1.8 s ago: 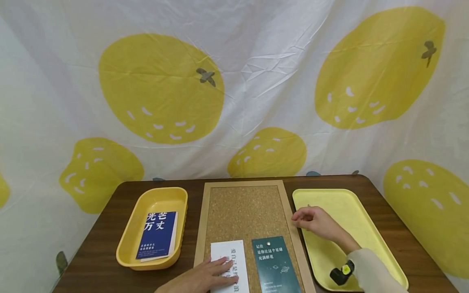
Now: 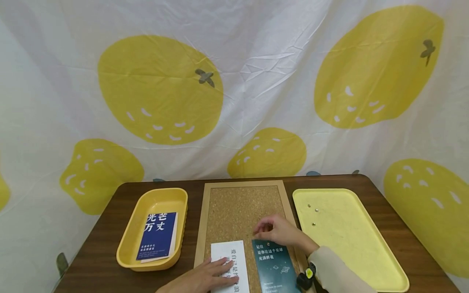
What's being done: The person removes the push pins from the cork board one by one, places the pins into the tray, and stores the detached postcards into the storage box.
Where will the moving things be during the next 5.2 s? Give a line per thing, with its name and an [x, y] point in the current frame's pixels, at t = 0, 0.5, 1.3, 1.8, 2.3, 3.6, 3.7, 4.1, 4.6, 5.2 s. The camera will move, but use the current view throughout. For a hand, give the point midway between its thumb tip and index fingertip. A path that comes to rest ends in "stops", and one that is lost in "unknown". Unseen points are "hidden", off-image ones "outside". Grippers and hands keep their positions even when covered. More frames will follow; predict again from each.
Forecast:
right hand: [256, 230] [248, 233] [242, 238] [242, 239] stops

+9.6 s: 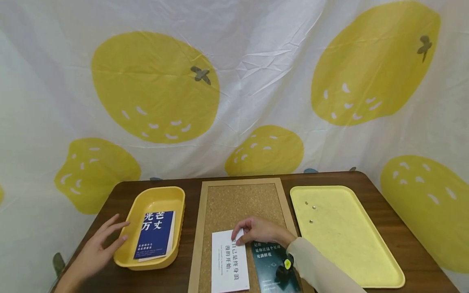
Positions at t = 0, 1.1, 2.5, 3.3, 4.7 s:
white postcard with black Chinese text: [230, 260] [231, 259] [230, 259] [230, 257] [198, 220]
right hand: [237, 236] [237, 236] [237, 235] [237, 233] [213, 200]

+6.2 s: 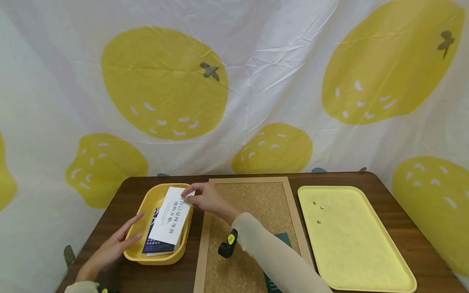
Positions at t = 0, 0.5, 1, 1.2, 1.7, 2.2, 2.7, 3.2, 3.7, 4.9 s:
white postcard with black Chinese text: [170, 215] [164, 219] [163, 223] [163, 226] [165, 228] [164, 228] [164, 228] [163, 228] [164, 228] [164, 235]
right hand: [189, 196] [182, 199] [179, 203] [178, 206] stops

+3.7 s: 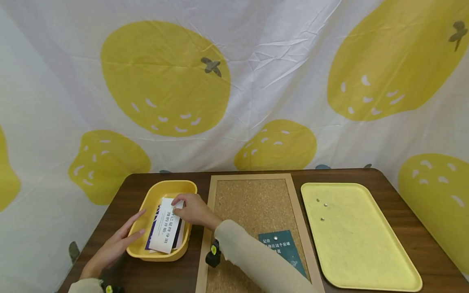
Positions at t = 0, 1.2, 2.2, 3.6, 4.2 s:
right hand: [179, 206] [179, 204] [188, 199] [235, 208] [253, 216]

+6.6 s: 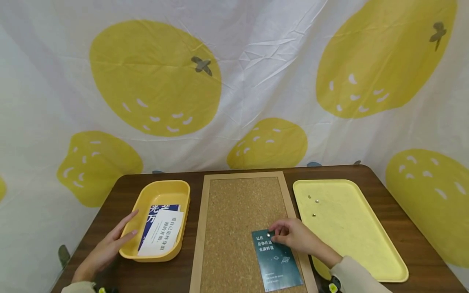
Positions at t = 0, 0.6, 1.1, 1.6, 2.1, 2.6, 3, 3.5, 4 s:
left hand: [148, 216] [148, 216] [145, 214] [142, 209] [153, 205] [170, 208] [190, 212] [211, 220] [236, 235]

